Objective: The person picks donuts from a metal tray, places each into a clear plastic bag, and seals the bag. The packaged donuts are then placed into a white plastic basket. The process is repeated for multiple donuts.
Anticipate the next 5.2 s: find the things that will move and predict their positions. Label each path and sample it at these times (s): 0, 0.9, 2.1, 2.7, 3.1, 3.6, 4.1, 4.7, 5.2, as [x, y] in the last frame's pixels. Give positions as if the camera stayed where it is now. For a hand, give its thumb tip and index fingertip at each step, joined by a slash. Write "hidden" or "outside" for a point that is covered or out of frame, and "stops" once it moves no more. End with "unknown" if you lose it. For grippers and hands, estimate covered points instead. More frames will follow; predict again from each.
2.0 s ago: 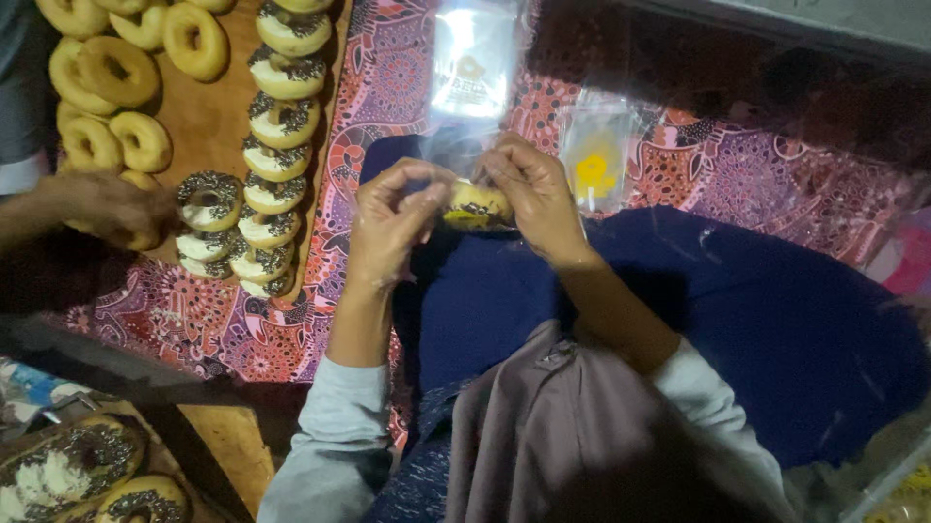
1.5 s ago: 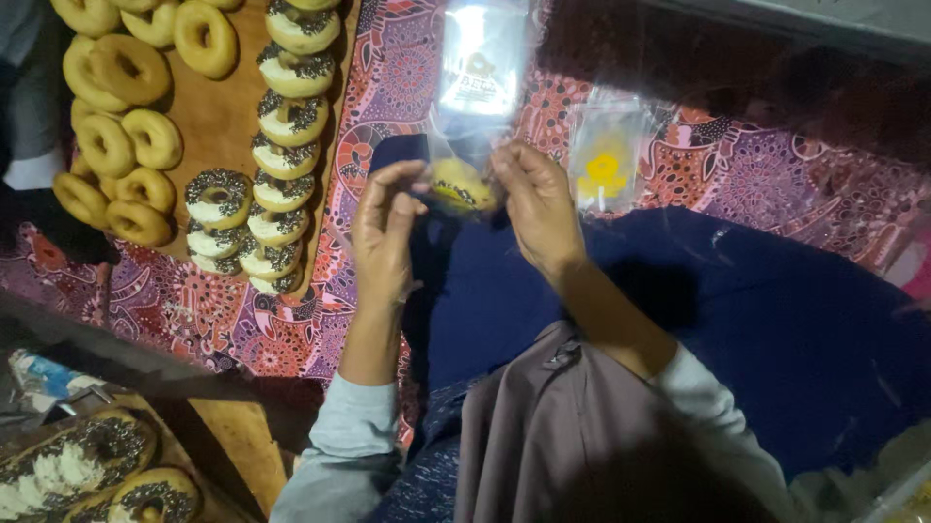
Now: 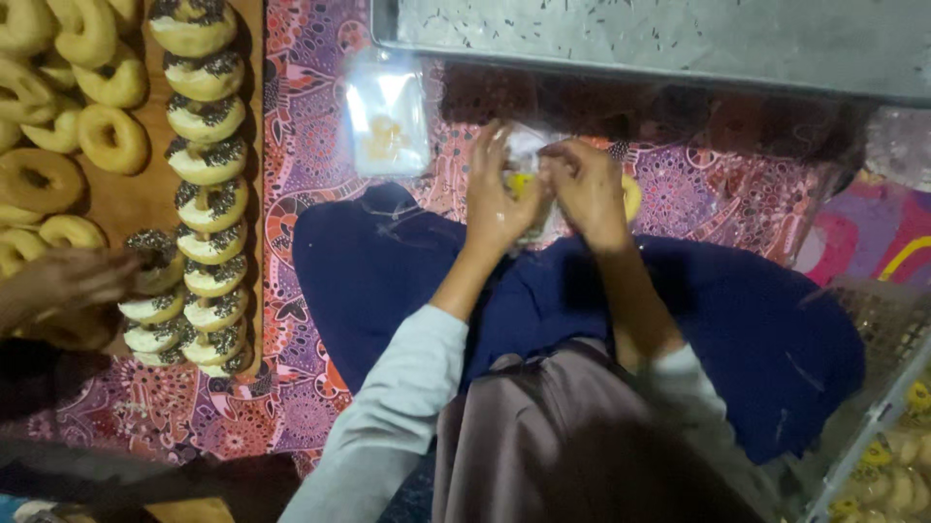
sprinkled donut in clear bag: [630, 196] [630, 196] [630, 196] [630, 196] [630, 196] [630, 196] [641, 214] [660, 242] outside
chocolate sprinkle donut: hidden outside [358, 221] [365, 332] [390, 306] [370, 271] [611, 197] [676, 218] outside
clear bag with yellow logo: [527, 177] [274, 5] [293, 247] [310, 370] [339, 342] [346, 295] [610, 203] [719, 231] outside
left hand: [526, 172]/[512, 137] [265, 11]/outside [371, 267]/[358, 240] [343, 298]/[344, 280] [325, 323]/[319, 299] [342, 299]/[350, 305] [562, 207]/[545, 205] [676, 254]/[674, 202] [502, 154]/[496, 143]
right hand: [549, 158]/[552, 141] outside [404, 234]/[389, 196] [346, 312]/[316, 289] [402, 305]/[395, 258] [429, 255]/[433, 262] [619, 193]/[617, 185] [715, 202]/[678, 197] outside

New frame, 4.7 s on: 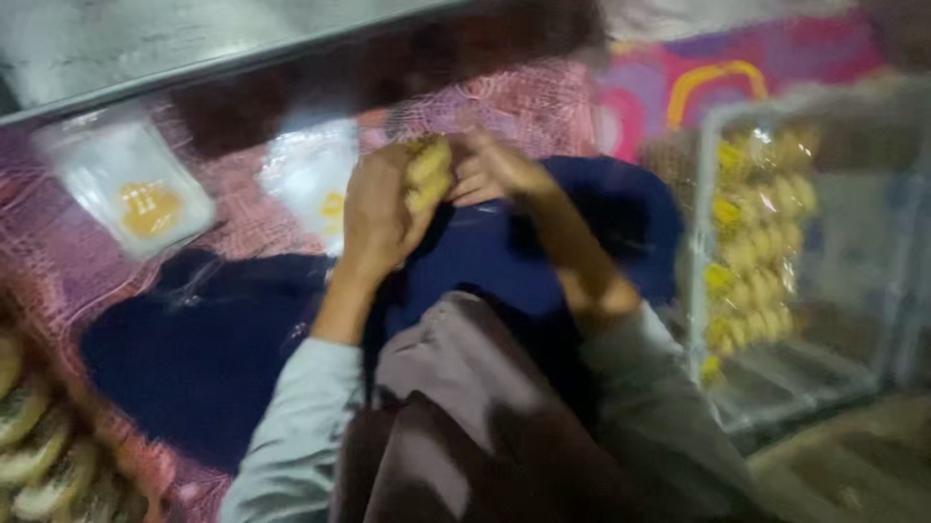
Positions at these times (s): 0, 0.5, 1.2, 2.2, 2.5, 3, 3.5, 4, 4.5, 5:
sprinkled donut in clear bag: [428, 190] [823, 166] hidden hidden hidden hidden hidden hidden hidden hidden
chocolate sprinkle donut: [428, 163] [819, 154] hidden hidden hidden hidden hidden hidden hidden hidden
clear bag with yellow logo: [428, 163] [819, 154] hidden hidden hidden hidden hidden hidden hidden hidden
chocolate sprinkle donut: hidden hidden hidden outside outside outside [165, 404] [181, 428] [216, 395] [230, 389]
clear bag with yellow logo: [313, 186] [324, 181] [300, 191] outside outside outside [176, 376] [192, 408] [217, 380] [233, 379]
left hand: [449, 194]/[415, 150] [290, 170]/[277, 162] [301, 194]/[250, 154] outside outside [53, 218]/[44, 169] [160, 393]/[156, 379] [186, 381]/[185, 364] [148, 411]/[128, 394] [203, 399]/[219, 408]
right hand: [478, 129]/[458, 137] [731, 157]/[747, 144] [334, 173]/[323, 157] outside outside [64, 225]/[2, 137] [197, 356]/[193, 336] [170, 399]/[122, 398] [255, 343]/[237, 336] [267, 341]/[275, 342]

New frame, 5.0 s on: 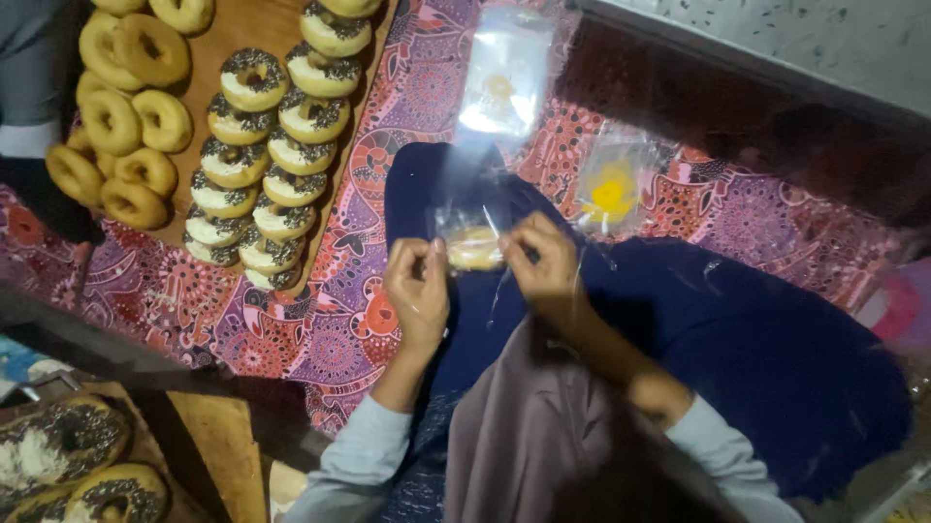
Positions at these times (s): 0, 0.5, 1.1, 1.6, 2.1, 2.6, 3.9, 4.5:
chocolate sprinkle donut: [474, 248] [491, 244] [511, 234] [657, 210] [719, 229] stops
clear bag with yellow logo: [474, 243] [491, 244] [511, 234] [657, 210] [719, 229] stops
chocolate sprinkle donut: hidden hidden hidden hidden hidden hidden outside [467, 216]
clear bag with yellow logo: [614, 182] [614, 182] [614, 182] [614, 182] [628, 167] [682, 146] outside [471, 210]
left hand: [442, 238]/[441, 253] [466, 261]/[458, 268] [477, 248]/[469, 257] [614, 203]/[609, 200] [622, 178]/[623, 165] [652, 176]/[666, 154] [544, 20]/outside [448, 226]/[446, 210]
right hand: [511, 236]/[512, 241] [504, 227]/[502, 223] [569, 252]/[564, 235] [680, 202]/[684, 188] [643, 163]/[666, 145] [660, 176]/[673, 139] [567, 53]/outside [485, 224]/[486, 203]

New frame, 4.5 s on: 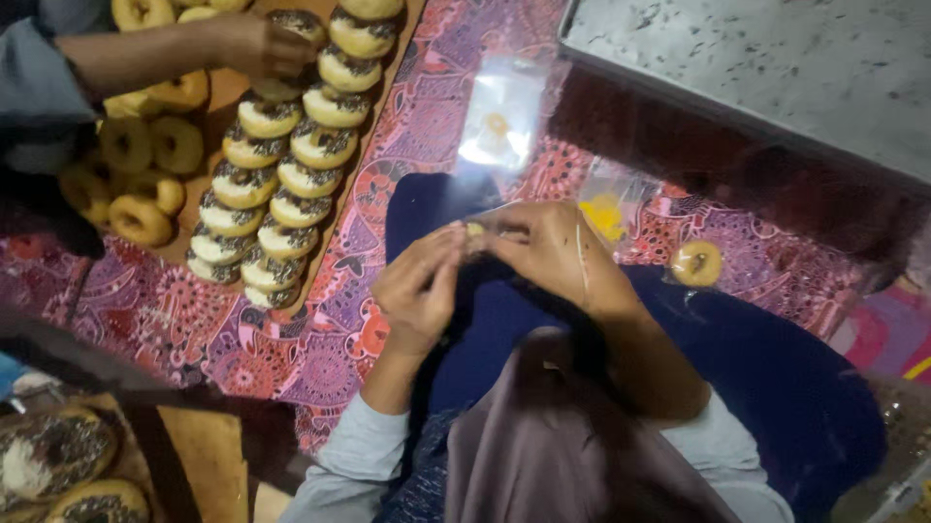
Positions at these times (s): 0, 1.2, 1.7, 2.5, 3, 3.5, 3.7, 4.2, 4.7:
chocolate sprinkle donut: [697, 263] [697, 263] [697, 263] [712, 272] outside hidden hidden hidden hidden
clear bag with yellow logo: [697, 263] [697, 263] [697, 263] [712, 272] outside hidden hidden hidden hidden
chocolate sprinkle donut: [474, 237] [468, 276] [519, 236] [712, 250] outside hidden hidden hidden hidden
clear bag with yellow logo: [477, 232] [465, 267] [518, 236] [715, 251] outside hidden hidden hidden hidden
clear bag with yellow logo: [608, 209] [608, 209] [608, 209] [608, 209] [605, 197] [664, 204] [692, 208] [736, 156] [667, 190]
left hand: [456, 246]/[456, 231] [408, 234]/[435, 229] [500, 249]/[495, 260] [712, 288]/[716, 247] [596, 170]/[598, 162] [649, 246]/[703, 224] [697, 239]/[707, 183] [700, 212]/[700, 220] [692, 153]/[706, 140]
right hand: [490, 246]/[490, 228] [485, 244]/[471, 238] [544, 246]/[553, 236] [760, 268]/[723, 264] outside [776, 281]/[797, 265] [722, 228]/[724, 212] [733, 207]/[743, 179] [689, 156]/[687, 125]

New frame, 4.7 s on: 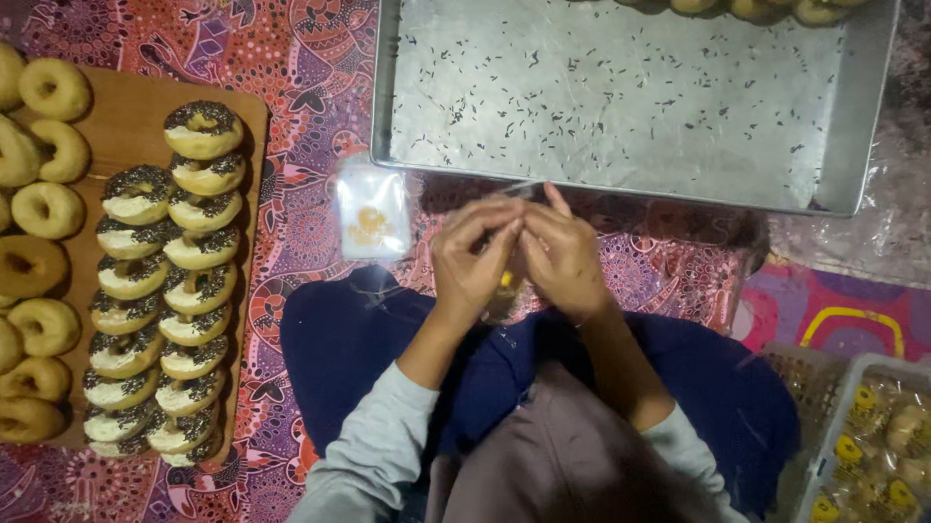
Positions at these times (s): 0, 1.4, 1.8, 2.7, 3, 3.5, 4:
chocolate sprinkle donut: hidden [501, 168] [460, 162] [366, 393] [383, 380] [394, 382] [395, 381]
clear bag with yellow logo: [508, 261] [403, 116] [455, 159] [360, 388] [376, 380] [390, 373] [390, 372]
left hand: [514, 227]/[519, 214] [352, 109]/[380, 81] [501, 239]/[432, 190] [331, 370]/[336, 356] [346, 374]/[349, 364] [324, 359]/[346, 343] [335, 361]/[323, 348]
right hand: [519, 225]/[506, 200] [491, 194]/[525, 126] [467, 209]/[491, 152] [361, 390]/[356, 379] [371, 333]/[355, 312] [404, 348]/[386, 343] [388, 340]/[383, 327]

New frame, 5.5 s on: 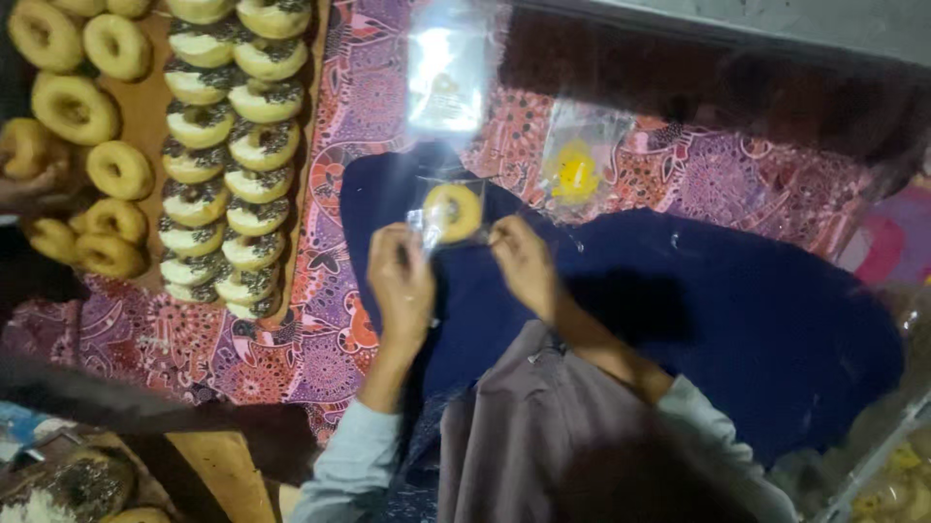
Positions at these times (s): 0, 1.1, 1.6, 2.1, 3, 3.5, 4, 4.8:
chocolate sprinkle donut: [452, 212] hidden hidden [672, 182] [672, 182] [672, 182] [672, 182] [659, 201]
clear bag with yellow logo: [452, 212] hidden hidden [672, 182] [672, 182] [672, 182] [672, 182] [659, 201]
chocolate sprinkle donut: hidden hidden hidden outside [356, 278] [380, 305] [424, 279] [674, 181]
clear bag with yellow logo: [577, 163] [603, 134] outside outside [403, 245] [425, 265] [445, 254] [664, 179]
left hand: [418, 224]/[417, 224] [582, 93]/[577, 54] outside outside [376, 217]/[380, 202] [401, 231]/[409, 222] [395, 240]/[400, 225] [608, 190]/[592, 179]
right hand: [491, 224]/[493, 212] [636, 129]/[644, 107] outside outside [428, 223]/[425, 208] [412, 231]/[388, 205] [470, 238]/[458, 225] [659, 175]/[654, 171]

